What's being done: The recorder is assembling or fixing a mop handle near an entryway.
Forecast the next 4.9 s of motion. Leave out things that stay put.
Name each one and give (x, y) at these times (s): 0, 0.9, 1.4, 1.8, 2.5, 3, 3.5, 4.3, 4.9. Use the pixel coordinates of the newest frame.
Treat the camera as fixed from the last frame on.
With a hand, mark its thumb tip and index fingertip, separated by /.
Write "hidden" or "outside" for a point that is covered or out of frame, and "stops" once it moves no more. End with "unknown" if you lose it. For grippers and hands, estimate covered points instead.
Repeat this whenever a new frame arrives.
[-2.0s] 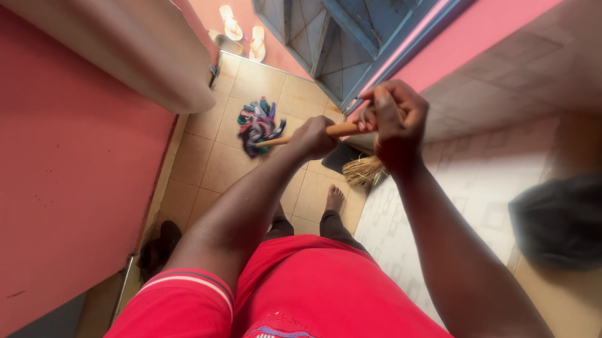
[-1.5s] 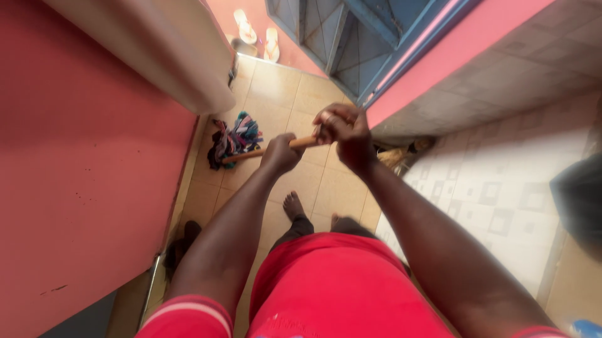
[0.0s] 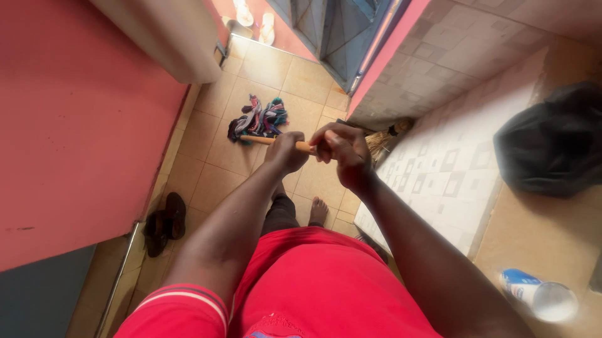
rag mop with wooden handle: (260, 129) (273, 117) (288, 100) (282, 112) (302, 150) (316, 119) (278, 99) (225, 106) (247, 159)
left hand: (313, 148)/(302, 149) (330, 131)/(316, 137) (353, 115)/(350, 113) (352, 126)/(347, 127) (367, 141)/(355, 149) (350, 146)/(348, 129) (333, 123)/(328, 120) (276, 124)/(268, 121) (309, 165)/(298, 169)
right hand: (331, 131)/(314, 143) (317, 140)/(317, 145) (390, 64)/(382, 83) (400, 83)/(394, 100) (413, 109)/(403, 126) (370, 140)/(365, 147) (359, 108)/(349, 119) (267, 107)/(264, 121) (313, 154)/(311, 170)

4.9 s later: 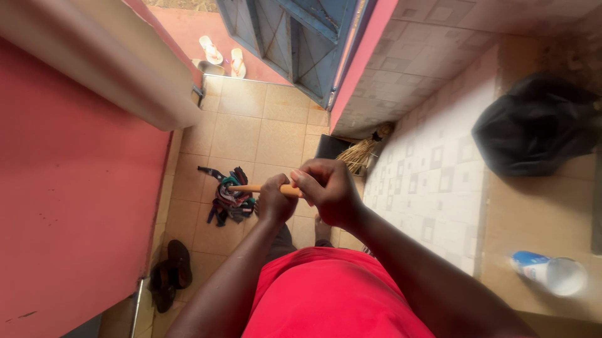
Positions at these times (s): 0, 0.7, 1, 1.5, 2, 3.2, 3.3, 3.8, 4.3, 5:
rag mop with wooden handle: (237, 191) (267, 153) (257, 145) (216, 140) (200, 175) (272, 197) (268, 200) (248, 234) (266, 259) (305, 271)
left hand: (298, 184)/(288, 190) (330, 166)/(325, 166) (317, 148)/(315, 149) (273, 149)/(265, 155) (262, 172)/(255, 179) (327, 184)/(325, 184) (324, 187)/(323, 187) (299, 225)/(289, 228) (311, 261)/(301, 258) (330, 273)/(319, 277)
right hand: (295, 175)/(296, 190) (354, 162)/(349, 169) (346, 119)/(341, 133) (280, 145)/(276, 153) (265, 160)/(267, 172) (339, 187)/(337, 192) (335, 192)/(333, 197) (273, 289)/(278, 279) (300, 317)/(299, 319) outside

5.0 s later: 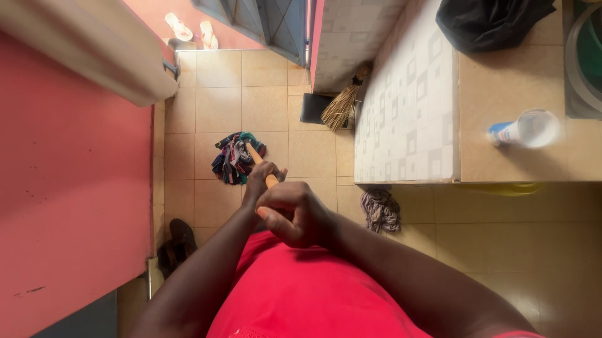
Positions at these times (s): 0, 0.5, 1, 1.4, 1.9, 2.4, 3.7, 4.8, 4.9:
rag mop with wooden handle: (245, 155) (231, 135) (232, 131) (228, 114) (245, 111) (249, 98) (264, 94) (259, 101) (259, 100)
left hand: (286, 170)/(275, 175) (264, 155)/(260, 162) (271, 160)/(263, 166) (256, 148)/(251, 143) (283, 164)/(271, 158) (290, 150)/(281, 152) (300, 138)/(292, 136) (274, 168)/(274, 160) (274, 166)/(274, 159)
right hand: (267, 210)/(263, 211) (256, 192)/(257, 195) (234, 221)/(250, 223) (214, 200)/(229, 205) (229, 201)/(236, 202) (250, 194)/(259, 195) (272, 142)/(272, 135) (271, 178)/(273, 177) (267, 178)/(268, 176)

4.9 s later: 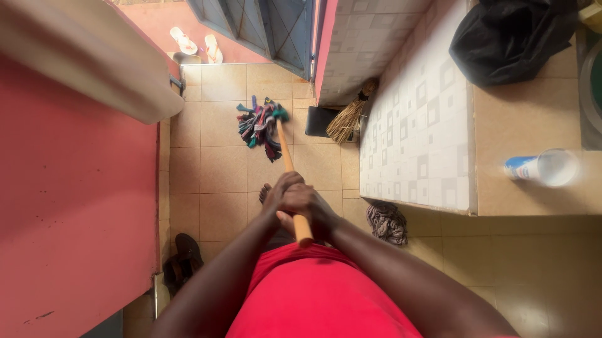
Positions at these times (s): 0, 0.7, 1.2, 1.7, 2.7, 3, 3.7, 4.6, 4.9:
rag mop with wooden handle: (271, 130) (279, 130) (263, 129) (186, 156) (203, 121) (249, 112) (267, 122) (272, 122) (268, 128)
left hand: (285, 191)/(284, 184) (319, 207)/(322, 194) (324, 188)/(325, 174) (261, 194)/(256, 178) (248, 168)/(238, 178) (291, 163)/(278, 168) (301, 190)/(296, 191) (311, 185)/(307, 177) (313, 189)/(317, 175)
right hand: (282, 215)/(283, 212) (301, 222)/(306, 222) (302, 189)/(302, 186) (239, 193)/(234, 191) (197, 215)/(215, 215) (245, 198)/(257, 198) (270, 213)/(274, 214) (273, 194)/(278, 197) (287, 203)/(290, 198)

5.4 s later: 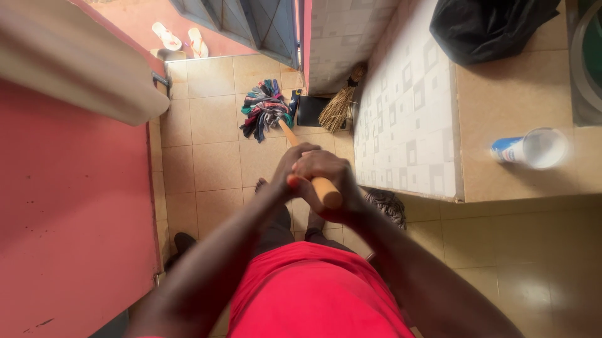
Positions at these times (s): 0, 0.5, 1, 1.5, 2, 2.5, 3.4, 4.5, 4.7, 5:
rag mop with wooden handle: (273, 115) (275, 114) (277, 113) (276, 97) (282, 102) (281, 108) (279, 92) (274, 127) (264, 117) (242, 79)
left hand: (326, 150)/(317, 153) (324, 161)/(315, 164) (319, 180)/(310, 175) (308, 165)/(299, 171) (317, 166)/(307, 170) (321, 174)/(313, 175) (316, 155)/(308, 149) (315, 203)/(307, 193) (306, 188)/(293, 190) (290, 155)/(284, 147)
right hand: (289, 177)/(302, 182) (295, 172)/(304, 181) (287, 201)/(306, 211) (263, 182)/(284, 187) (280, 174)/(297, 181) (289, 198)/(303, 206) (288, 172)/(300, 178) (301, 217)/(308, 216) (284, 216)/(294, 221) (270, 166)/(278, 172)

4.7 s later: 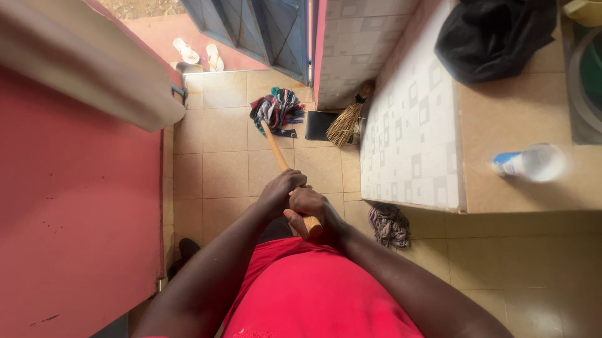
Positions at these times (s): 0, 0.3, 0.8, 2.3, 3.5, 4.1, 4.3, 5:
rag mop with wooden handle: (274, 119) (255, 85) (234, 38) (247, 95) (229, 95) (242, 96) stops
left hand: (311, 189)/(298, 192) (296, 158)/(291, 150) (265, 111)/(265, 109) (305, 169)/(300, 160) (290, 180)/(282, 172) (306, 150)/(293, 156) (304, 163)/(294, 162) (315, 155)/(304, 156)
right hand: (289, 212)/(298, 216) (278, 164)/(285, 170) (248, 117)/(256, 118) (298, 171)/(301, 175) (270, 201)/(280, 194) (287, 168)/(294, 176) (288, 172)/(301, 179) (307, 169)/(315, 177)

